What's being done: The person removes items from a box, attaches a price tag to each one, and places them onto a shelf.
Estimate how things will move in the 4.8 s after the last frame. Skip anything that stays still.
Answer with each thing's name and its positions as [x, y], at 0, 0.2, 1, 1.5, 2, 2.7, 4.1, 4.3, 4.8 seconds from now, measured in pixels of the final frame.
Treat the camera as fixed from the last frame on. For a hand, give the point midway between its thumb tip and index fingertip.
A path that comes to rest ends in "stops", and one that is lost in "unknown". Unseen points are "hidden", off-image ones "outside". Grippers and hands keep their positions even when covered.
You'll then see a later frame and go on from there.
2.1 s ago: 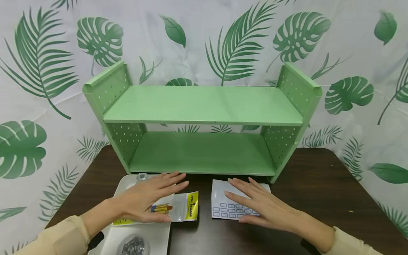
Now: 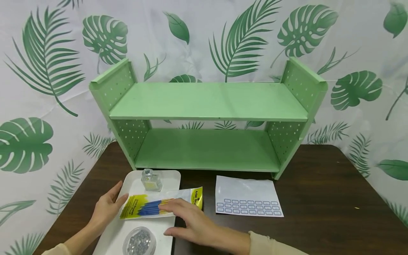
clear glass perfume bottle: [152, 181] [152, 181] [150, 180] [150, 180] [149, 179] [151, 177] [217, 202] [228, 209] [245, 222]
right hand: [164, 219] [163, 203] [154, 177] [151, 172] [150, 173] [152, 169] [222, 194] [233, 201] [249, 213]

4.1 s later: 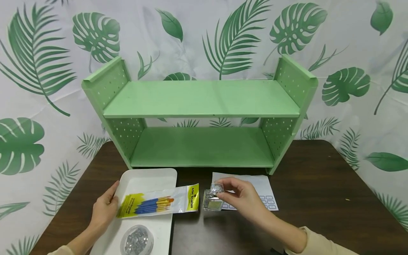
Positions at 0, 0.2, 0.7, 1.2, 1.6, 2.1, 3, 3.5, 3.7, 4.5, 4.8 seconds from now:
clear glass perfume bottle: [214, 198] [225, 205] [241, 217] [245, 219] stops
left hand: [118, 189] [118, 189] [118, 188] [118, 189] [118, 188] [118, 189] [118, 188] [118, 188] [118, 188] [119, 188] [121, 177]
right hand: [218, 190] [229, 197] [245, 208] [249, 211] [249, 212] [248, 213] [269, 185] stops

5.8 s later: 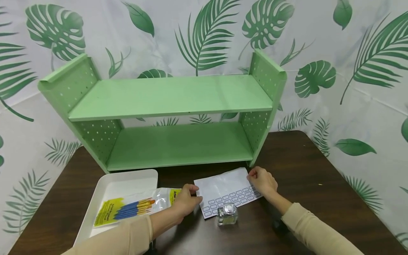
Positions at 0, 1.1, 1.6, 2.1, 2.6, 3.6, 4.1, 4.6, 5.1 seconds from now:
white sheet of blue-bordered labels: [227, 192] [226, 190] [225, 190] [224, 186] [224, 184] [224, 184] [225, 184] stops
small blue-bordered price tag: hidden hidden hidden hidden hidden [206, 192] [208, 222] stops

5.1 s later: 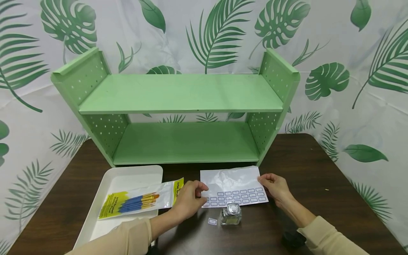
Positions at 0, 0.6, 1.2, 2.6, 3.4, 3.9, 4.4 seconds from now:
small blue-bordered price tag: [212, 221] [212, 221] [213, 221] [214, 216] [218, 176] [228, 170] [231, 174]
left hand: [209, 197] [210, 218] [212, 221] [212, 216] [219, 178] [229, 173] [232, 177]
right hand: [260, 179] [261, 179] [261, 179] [263, 180] [255, 170] [238, 175] [237, 176]

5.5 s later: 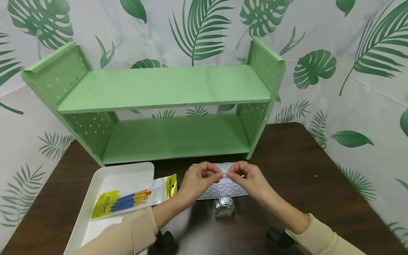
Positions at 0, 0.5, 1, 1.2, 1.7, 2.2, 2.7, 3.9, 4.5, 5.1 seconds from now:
clear glass perfume bottle: [224, 207] [224, 207] [224, 207] [224, 207] [225, 204] [224, 204] [225, 203] [224, 203] [224, 205] [220, 196]
small blue-bordered price tag: [224, 175] [226, 203] [225, 212] [225, 211] [225, 211] [224, 211] [225, 209] [223, 207] [221, 202] [219, 197]
left hand: [223, 175] [223, 204] [223, 215] [223, 214] [223, 213] [223, 213] [222, 212] [218, 207] [137, 135] [75, 122]
right hand: [230, 174] [233, 203] [232, 214] [231, 213] [231, 212] [232, 211] [231, 206] [229, 205] [229, 206] [226, 194]

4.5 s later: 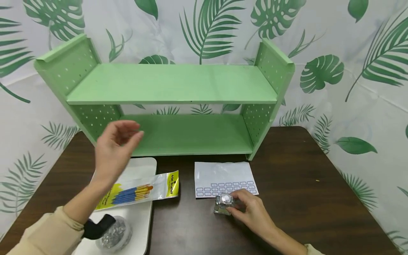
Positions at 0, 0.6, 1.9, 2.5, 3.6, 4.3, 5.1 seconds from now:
clear glass perfume bottle: [224, 204] [220, 195] [120, 77] [109, 76] stops
small blue-bordered price tag: [222, 201] [220, 196] [117, 74] [105, 73] stops
left hand: [142, 131] [82, 114] [85, 119] [86, 120] [85, 121] [86, 122] [92, 179]
right hand: [229, 205] [228, 194] [128, 70] [113, 68] [111, 68] [144, 78] [145, 178]

